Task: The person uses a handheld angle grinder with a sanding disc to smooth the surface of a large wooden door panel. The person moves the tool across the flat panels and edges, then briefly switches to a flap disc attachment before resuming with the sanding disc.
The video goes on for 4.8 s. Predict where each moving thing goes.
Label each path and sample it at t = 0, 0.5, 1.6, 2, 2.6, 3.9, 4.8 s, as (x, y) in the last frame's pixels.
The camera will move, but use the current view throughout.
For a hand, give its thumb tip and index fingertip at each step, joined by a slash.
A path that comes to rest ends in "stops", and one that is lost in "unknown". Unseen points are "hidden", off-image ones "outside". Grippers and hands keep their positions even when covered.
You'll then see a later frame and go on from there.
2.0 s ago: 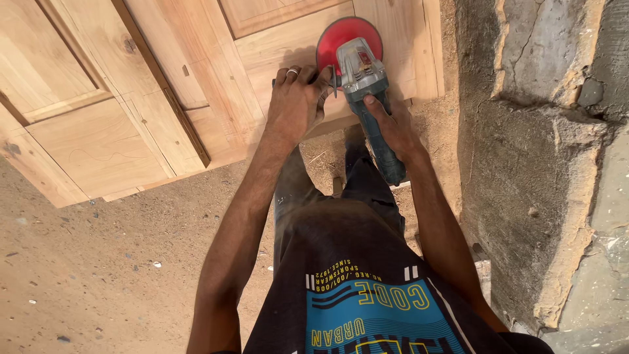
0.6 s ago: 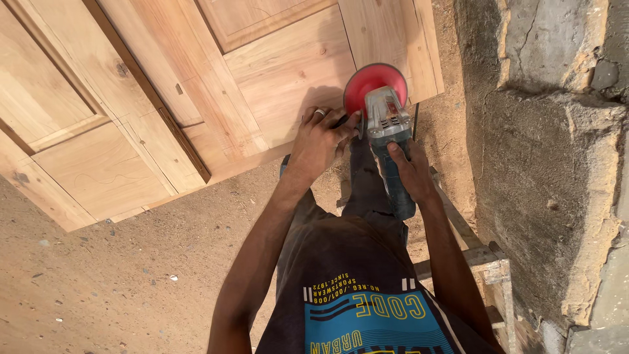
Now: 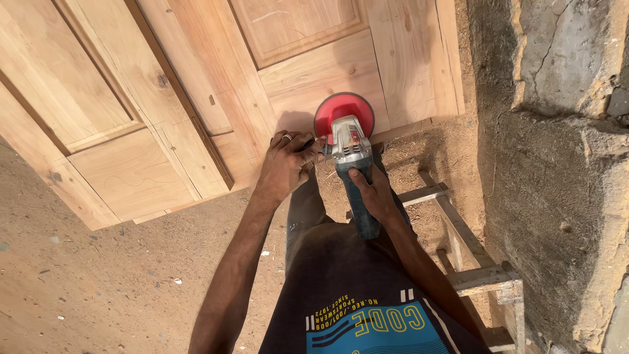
angle grinder with red sanding disc: (354, 165) (320, 175) (383, 156) (400, 148) (420, 132) (391, 77) (291, 113)
left hand: (310, 163)/(325, 137) (287, 175)/(289, 152) (350, 178)/(341, 162) (365, 172)/(356, 154) (380, 161)/(371, 139) (357, 111)/(342, 87) (259, 127)/(253, 115)
right hand: (354, 170)/(352, 161) (319, 180)/(320, 167) (388, 165)/(403, 151) (401, 157)/(412, 140) (419, 140)/(428, 120) (397, 79)/(410, 58) (293, 121)/(308, 115)

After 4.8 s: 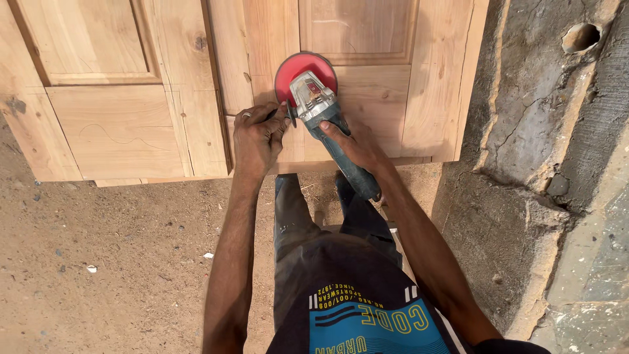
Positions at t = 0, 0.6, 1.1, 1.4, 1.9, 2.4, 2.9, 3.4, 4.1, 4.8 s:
angle grinder with red sanding disc: (322, 118) (402, 123) (453, 142) (403, 140) (350, 145) (300, 165) (340, 175) (377, 174) (456, 180) (517, 127)
left hand: (289, 122)/(287, 109) (364, 124)/(368, 117) (418, 124)/(434, 110) (379, 119)/(382, 120) (315, 126)/(334, 116) (261, 163)/(269, 154) (305, 186)/(308, 175) (345, 187)/(347, 174) (417, 188)/(427, 171) (464, 165)/(468, 131)
right hand: (325, 126)/(332, 125) (404, 130)/(402, 128) (458, 141)/(433, 144) (410, 146)/(384, 145) (353, 149)/(337, 144) (300, 173)/(309, 169) (342, 182)/(348, 173) (380, 182)/(383, 172) (459, 185)/(450, 177) (512, 130)/(499, 128)

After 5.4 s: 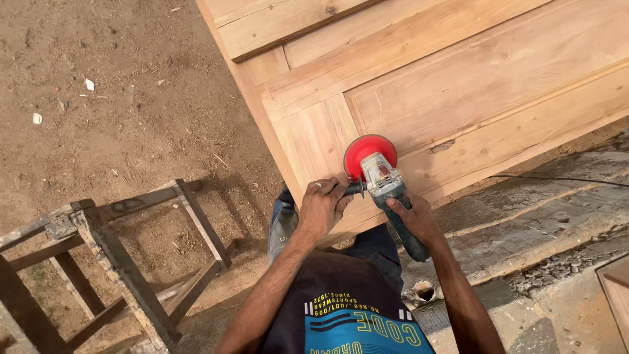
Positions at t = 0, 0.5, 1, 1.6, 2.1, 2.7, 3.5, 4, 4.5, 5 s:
angle grinder with red sanding disc: (388, 195) (409, 148) (434, 110) (407, 110) (563, 52) (454, 126) (494, 117) (422, 126) (549, 56) outside
left hand: (351, 196)/(346, 179) (378, 163)/(373, 151) (411, 122)/(402, 112) (387, 122)/(382, 115) (527, 70)/(531, 49) (432, 140)/(425, 128) (465, 140)/(455, 117) (405, 144)/(396, 135) (526, 78)/(516, 67) (623, 31)/(621, 13)
right hand: (387, 195)/(389, 191) (412, 154)/(416, 163) (437, 110)/(440, 118) (415, 111)/(415, 118) (569, 53)/(546, 73) (457, 129)/(452, 130) (493, 116)/(489, 129) (429, 129)/(432, 133) (555, 59)/(544, 73) outside

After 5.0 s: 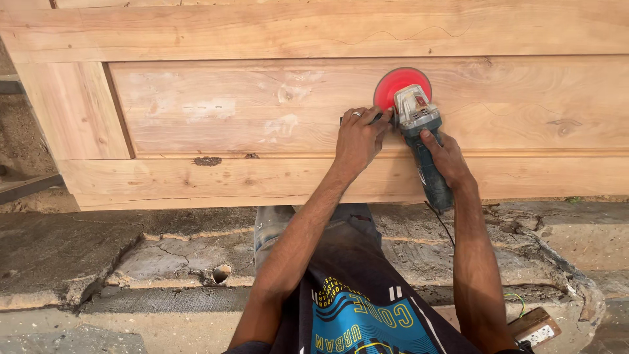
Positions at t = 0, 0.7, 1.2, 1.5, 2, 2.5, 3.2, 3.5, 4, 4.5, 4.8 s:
angle grinder with red sanding disc: (421, 129) (322, 163) (415, 159) (499, 151) (479, 111) (559, 146) (343, 158) (261, 188) (145, 197) (105, 197) (174, 199)
left hand: (385, 131)/(389, 113) (294, 163)/(288, 144) (385, 160)/(382, 143) (465, 143)/(470, 123) (452, 113)/(451, 95) (539, 125)/(555, 113) (315, 158)/(313, 140) (230, 206)/(219, 191) (128, 223)/(115, 209) (84, 216)/(76, 205) (148, 215)/(141, 203)
right hand: (423, 131)/(414, 141) (319, 168)/(327, 167) (415, 165)/(412, 167) (501, 153)/(477, 159) (488, 119)/(470, 131) (570, 151)/(527, 154) (342, 165)/(348, 168) (262, 200)/(282, 197) (146, 203)/(174, 198) (101, 205)/(134, 197) (171, 205)/(197, 197)

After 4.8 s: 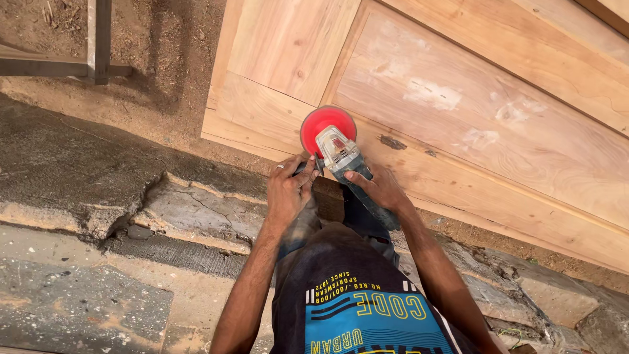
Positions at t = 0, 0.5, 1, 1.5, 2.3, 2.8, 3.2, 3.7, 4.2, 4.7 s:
angle grinder with red sanding disc: (348, 167) (398, 198) (427, 203) (368, 179) (502, 214) (471, 107) (442, 123) (433, 111) (439, 113) (453, 118)
left hand: (314, 175)/(313, 158) (365, 202)/(373, 183) (390, 204)/(402, 187) (346, 182)/(347, 169) (470, 230)/(482, 207) (515, 167)/(502, 158) (511, 146)/(498, 142) (508, 131)/(495, 130) (513, 131)/(500, 130) (532, 138)/(518, 136)
right hand: (346, 173)/(354, 170) (397, 201)/(394, 195) (427, 208)/(419, 203) (370, 188)/(376, 190) (472, 220)/(486, 194) (468, 148)/(457, 122) (448, 151)/(439, 124) (446, 146)/(432, 120) (453, 150)/(438, 123) (469, 153)/(456, 129)

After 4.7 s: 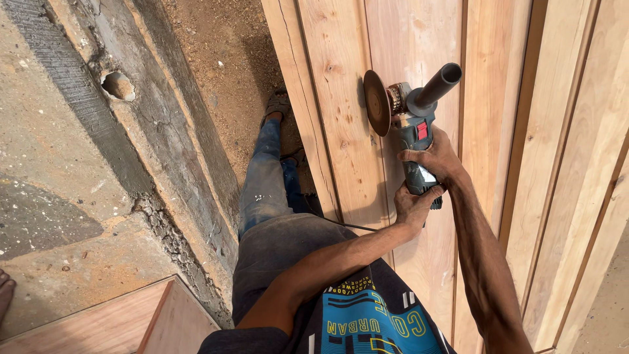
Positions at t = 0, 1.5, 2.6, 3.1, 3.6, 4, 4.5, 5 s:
angle grinder with red sanding disc: (414, 126) (460, 207) (412, 110) (411, 118) (435, 174) (475, 212) (486, 248) (493, 261)
left hand: (442, 189)/(432, 183) (437, 261)/(423, 238) (439, 173)/(427, 159) (440, 179)/(423, 166) (451, 231)/(434, 215) (458, 268)/(440, 233) (352, 135)/(369, 113) (318, 62)/(315, 32)
right hand: (401, 160)/(407, 136) (452, 223)/(447, 203) (403, 138)/(408, 113) (401, 148)/(408, 122) (422, 196)/(426, 177) (474, 237)/(458, 215) (477, 268)/(469, 236) (466, 269)/(475, 250)

